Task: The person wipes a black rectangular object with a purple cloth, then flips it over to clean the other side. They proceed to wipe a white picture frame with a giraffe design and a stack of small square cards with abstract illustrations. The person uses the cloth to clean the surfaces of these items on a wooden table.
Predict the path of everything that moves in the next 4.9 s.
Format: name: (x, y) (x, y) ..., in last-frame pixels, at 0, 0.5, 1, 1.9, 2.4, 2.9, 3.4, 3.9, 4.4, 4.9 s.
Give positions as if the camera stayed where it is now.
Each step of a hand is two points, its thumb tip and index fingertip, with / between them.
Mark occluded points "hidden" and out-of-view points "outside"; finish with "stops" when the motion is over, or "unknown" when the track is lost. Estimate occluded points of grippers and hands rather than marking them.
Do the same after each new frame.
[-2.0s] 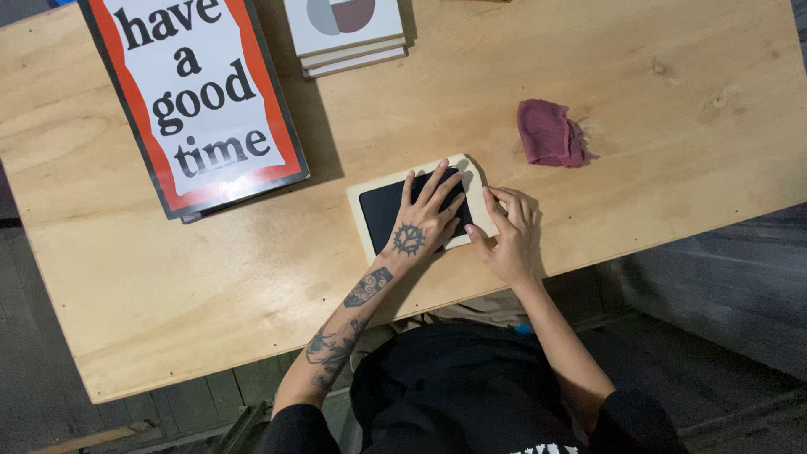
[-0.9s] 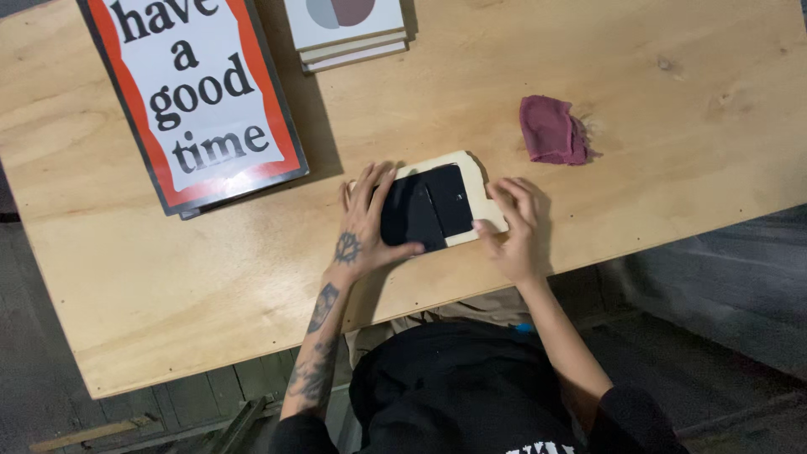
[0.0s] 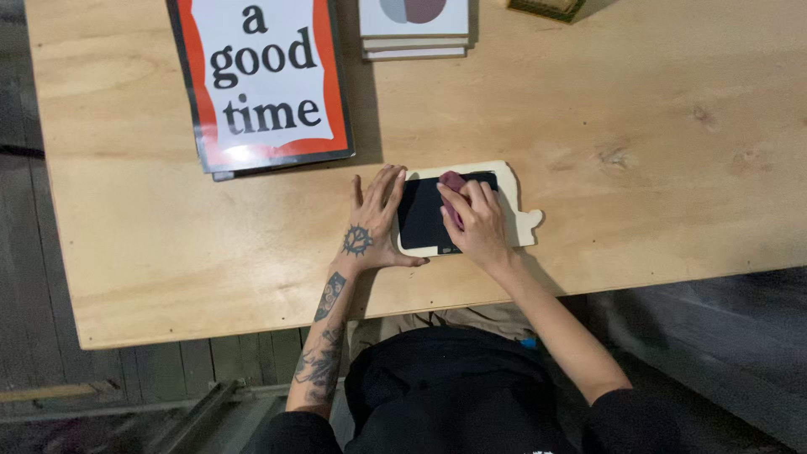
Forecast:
purple cloth: (451, 192) (439, 187) (441, 232) (426, 209) (421, 240) (408, 184) (420, 247) (423, 245) (417, 263) (483, 192)
left hand: (427, 265)/(401, 170) (423, 264)/(402, 171) (425, 265)/(399, 169) (413, 283)/(373, 179) (413, 263)/(371, 177) (414, 266)/(379, 181) (413, 266)/(378, 178) (414, 266)/(380, 179) (410, 268)/(383, 180) (428, 263)/(381, 176)
right hand: (450, 213)/(442, 188) (447, 206)/(436, 191) (457, 249)/(441, 241) (430, 215)/(416, 199) (412, 258)/(393, 243) (412, 192)/(406, 179) (415, 244)/(407, 242) (412, 243)/(400, 236) (413, 265)/(399, 258) (483, 190)/(473, 182)

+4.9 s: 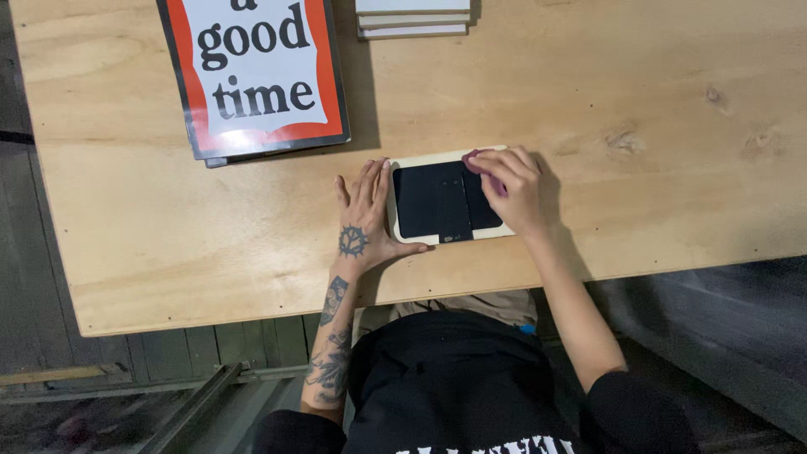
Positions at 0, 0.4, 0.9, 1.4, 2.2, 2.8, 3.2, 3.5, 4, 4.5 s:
purple cloth: (489, 178) (493, 234) (516, 181) (517, 179) (421, 171) (482, 206) (495, 211) (456, 191) (467, 254) (486, 244)
right hand: (489, 176)/(479, 167) (485, 235)/(478, 231) (514, 179)/(507, 168) (511, 180)/(510, 170) (424, 176)/(415, 173) (485, 215)/(479, 204) (486, 219)/(479, 204) (457, 198)/(445, 184) (458, 260)/(446, 246) (476, 248)/(479, 230)

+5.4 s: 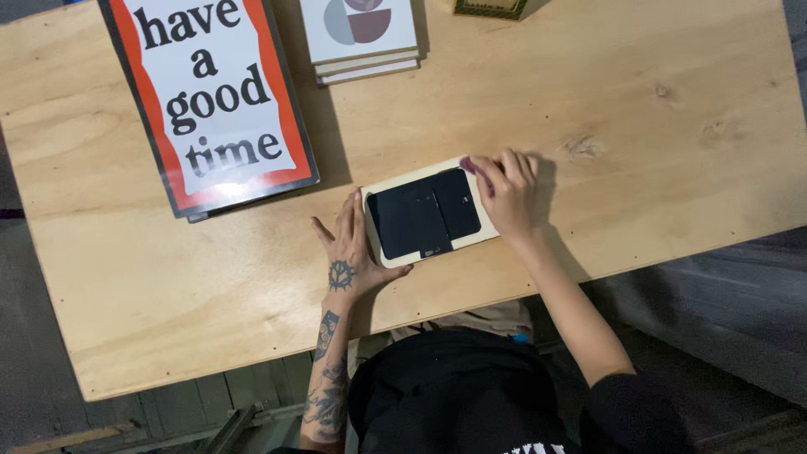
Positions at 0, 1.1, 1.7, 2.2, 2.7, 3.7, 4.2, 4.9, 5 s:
white giraffe picture frame with black back: (430, 211) (423, 211) (453, 195) (474, 196) (434, 214) stops
purple cloth: (478, 174) (549, 263) (564, 256) (574, 261) (509, 219) (447, 199) (421, 241) (372, 251) (377, 268)
left hand: (411, 271)/(353, 194) (507, 234)/(512, 187) (541, 230)/(552, 161) (444, 266)/(425, 208) (383, 272)/(353, 220) (385, 268)/(369, 226) (383, 270)/(369, 228) (382, 268)/(348, 212) (382, 266)/(348, 212)
right hand: (478, 172)/(473, 159) (543, 254)/(547, 240) (562, 246)/(568, 234) (573, 247)/(581, 236) (505, 208)/(512, 190) (449, 200)/(441, 188) (412, 245)/(398, 233) (376, 255)/(359, 244) (380, 273)/(366, 264)

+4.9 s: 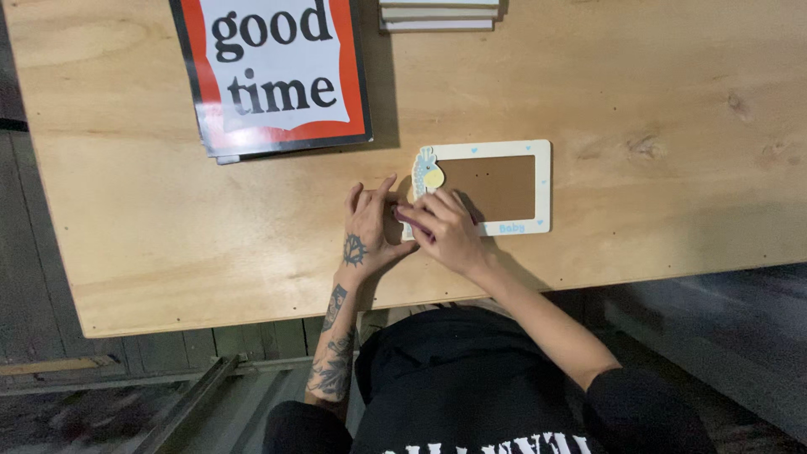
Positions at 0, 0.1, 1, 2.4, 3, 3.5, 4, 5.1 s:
purple cloth: (411, 221) (414, 239) (430, 188) (441, 224) (438, 197) (440, 202) (440, 237) (449, 246)
left hand: (417, 239)/(394, 176) (417, 237)/(394, 175) (419, 245)/(400, 182) (421, 242)/(415, 198) stops
right hand: (413, 225)/(399, 212) (415, 244)/(404, 233) (429, 188)/(423, 179) (434, 223)/(434, 209) (448, 206)/(440, 192) (442, 208)/(435, 194) (444, 246)/(435, 232) (443, 246)/(437, 232)

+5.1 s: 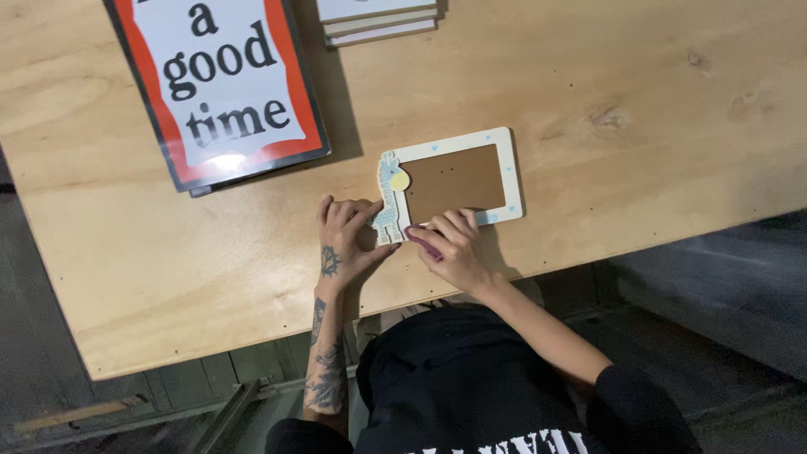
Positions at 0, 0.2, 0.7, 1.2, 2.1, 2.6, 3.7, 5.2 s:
purple cloth: (426, 245) (489, 233) (518, 173) (517, 177) (429, 155) (456, 149) (416, 178) (485, 207)
right hand: (420, 246)/(412, 233) (475, 233)/(473, 219) (509, 171)/(506, 160) (512, 177)/(509, 166) (427, 155)/(421, 147) (453, 152)/(450, 143) (417, 175)/(413, 170) (486, 215)/(475, 216)

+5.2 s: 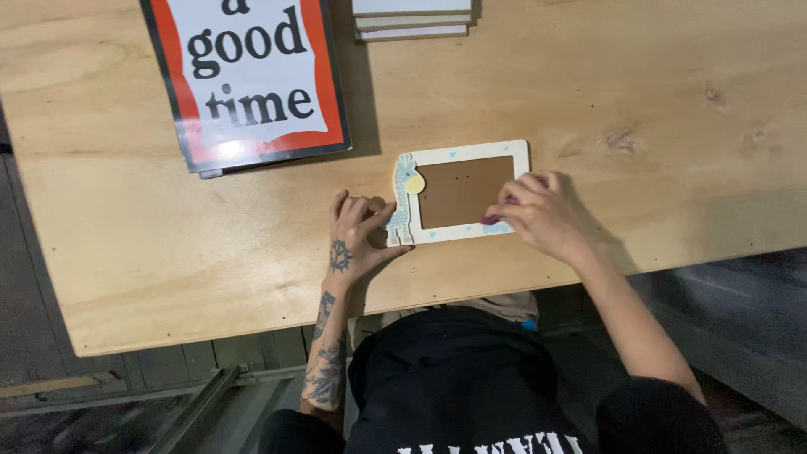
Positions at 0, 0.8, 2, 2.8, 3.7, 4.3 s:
purple cloth: (499, 212) (455, 173) (482, 177) (428, 224) (429, 243) (431, 247)
right hand: (501, 220)/(489, 220) (453, 174)/(449, 170) (481, 175)/(474, 168) (423, 225)/(420, 214) (419, 243)/(417, 231) (422, 246)/(422, 237)

